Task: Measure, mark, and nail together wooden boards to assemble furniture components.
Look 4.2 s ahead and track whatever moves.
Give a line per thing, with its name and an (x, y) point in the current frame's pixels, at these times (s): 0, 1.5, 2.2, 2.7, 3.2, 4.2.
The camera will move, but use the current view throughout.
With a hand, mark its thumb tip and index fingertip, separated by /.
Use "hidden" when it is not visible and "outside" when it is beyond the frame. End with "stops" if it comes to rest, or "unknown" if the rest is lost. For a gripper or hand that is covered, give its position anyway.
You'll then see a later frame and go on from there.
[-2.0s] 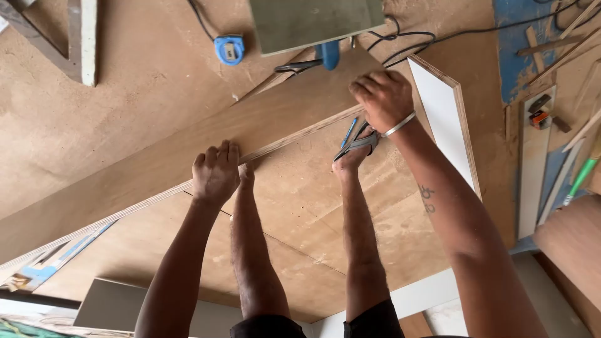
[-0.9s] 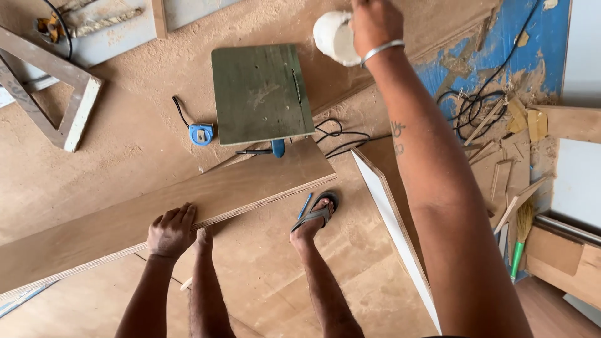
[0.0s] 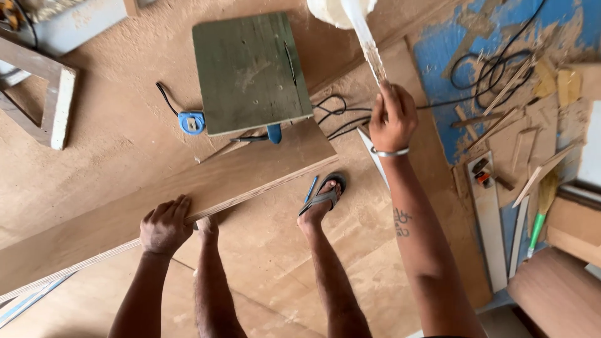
long plywood board: (160, 208) (161, 202) (164, 198) (165, 197) (161, 197) (158, 191)
glue spreader stick: (368, 45) (378, 61) (379, 56) (375, 64) (377, 78) (373, 88)
right hand: (383, 94)/(384, 83) (388, 109)/(389, 82) (383, 77)/(382, 64) (375, 88)/(381, 72) (383, 104)/(382, 91) (379, 108)/(378, 101)

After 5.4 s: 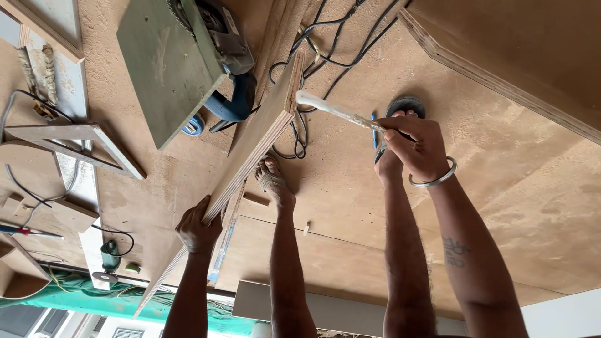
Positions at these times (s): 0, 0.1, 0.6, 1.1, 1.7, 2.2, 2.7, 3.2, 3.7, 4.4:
glue spreader stick: (346, 115) (343, 116) (340, 99) (349, 61) (311, 76) (325, 117) (338, 108) (313, 111) (339, 92) (317, 54)
right hand: (389, 131)/(380, 122) (387, 132)/(379, 123) (381, 111)/(372, 107) (380, 93)/(372, 85) (328, 104)/(327, 96) (348, 144)/(348, 133) (355, 130)/(357, 119) (343, 140)/(338, 128) (368, 118)/(365, 107) (337, 88)/(334, 78)

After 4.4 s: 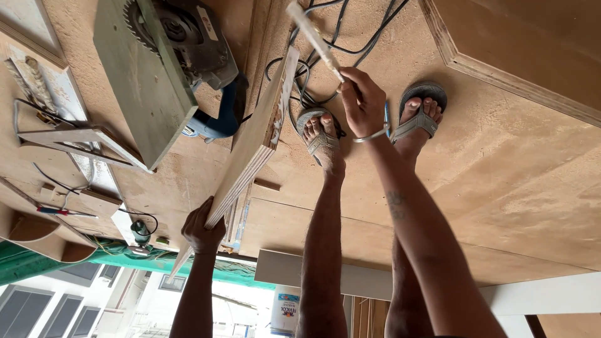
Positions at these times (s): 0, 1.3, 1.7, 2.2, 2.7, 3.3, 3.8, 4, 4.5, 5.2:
long plywood board: (225, 186) (227, 188) (228, 186) (224, 187) (224, 186) (217, 205) (220, 205) (231, 206) (262, 185) (277, 171)
glue spreader stick: (318, 45) (294, 121) (310, 154) (308, 120) (316, 214) (253, 94) hidden hidden hidden hidden
blue pencil: (387, 117) (387, 117) (387, 117) (387, 117) (387, 117) (387, 117) (387, 117) (387, 117) (423, 131) (439, 67)
left hand: (218, 206)/(211, 199) (217, 209)/(213, 200) (220, 207)/(214, 200) (217, 209)/(211, 201) (217, 208)/(209, 200) (226, 210)/(220, 202) (239, 210)/(235, 200) (246, 207)/(243, 199) (258, 196)/(256, 192) (255, 190)/(258, 188)
right hand: (342, 83)/(337, 73) (347, 149)/(335, 140) (346, 182)/(338, 170) (357, 147)/(344, 139) (360, 213)/(341, 218) (334, 152)/(334, 134) unknown

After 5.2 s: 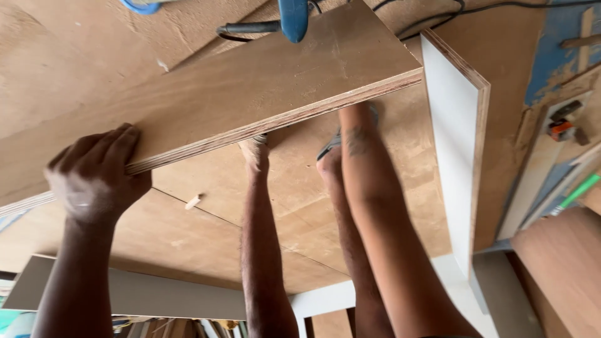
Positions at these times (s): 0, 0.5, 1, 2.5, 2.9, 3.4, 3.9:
long plywood board: (178, 117) (175, 113) (166, 115) (205, 135) (176, 175) (204, 202) (213, 193)
blue pencil: (373, 70) (427, 1) hidden (380, 161) (415, 172) (464, 178) (463, 148)
black power cable: (427, 14) (385, 6) hidden hidden hidden (425, 5) (425, 5)
left hand: (125, 139)/(131, 136) (123, 133)/(127, 131) (113, 133)/(119, 134) unknown
right hand: (329, 68)/(328, 77) outside/(400, 3) (472, 60)/(472, 63) (360, 157)/(348, 145) (405, 170)/(383, 151) (458, 160)/(433, 141) (458, 133)/(434, 119)

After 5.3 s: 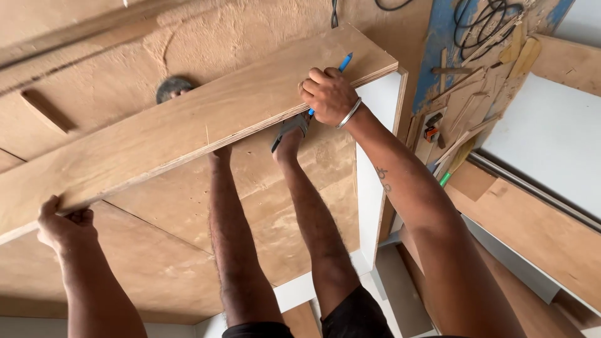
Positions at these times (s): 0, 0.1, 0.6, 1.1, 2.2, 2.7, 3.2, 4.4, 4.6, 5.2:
long plywood board: (174, 131) (175, 134) (144, 141) (149, 133) (181, 123) (127, 147) (226, 105) (161, 110) (148, 109) (150, 125)
blue pencil: (332, 83) (331, 87) (333, 88) (329, 83) (294, 99) (252, 126) (316, 94) (282, 134) (288, 121) (298, 120)
left hand: (49, 198)/(58, 201) (46, 197)/(54, 199) (55, 183)/(64, 188) (40, 185)/(52, 190) (297, 58)/(287, 56) unknown
right hand: (313, 99)/(306, 93) (311, 101)/(305, 96) (315, 100)/(306, 94) (308, 100)/(299, 87) (291, 84)/(309, 85) (284, 112)/(292, 103) (318, 79)/(323, 79) (282, 126)/(290, 124) (288, 119)/(303, 109) (303, 112)/(302, 113)

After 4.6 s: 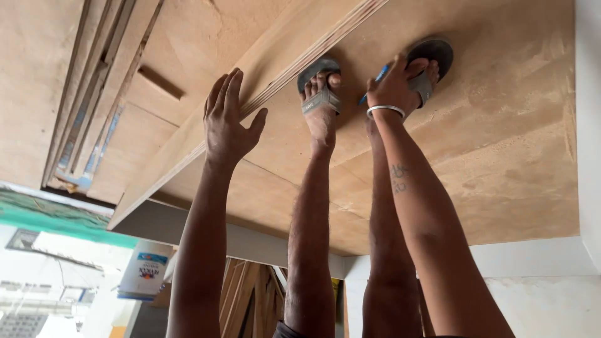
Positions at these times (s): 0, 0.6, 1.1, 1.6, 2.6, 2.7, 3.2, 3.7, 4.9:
long plywood board: (221, 99) (225, 113) (225, 113) (225, 113) (291, 68) (289, 50) outside outside outside
small wooden shim: hidden hidden hidden (251, 157) outside outside outside hidden hidden
white laminated plywood panel: (590, 122) (590, 122) (590, 122) (590, 122) (590, 122) (590, 122) (590, 122) (590, 122) (527, 39)
left hand: (263, 110)/(239, 72) (237, 126)/(196, 104) (225, 154)/(230, 157) (257, 150)/(264, 148) (419, 25)/outside outside outside outside outside
right hand: (372, 81)/(395, 62) (362, 79)/(357, 82) (343, 105)/(332, 89) (325, 147)/(319, 137) outside outside outside outside outside

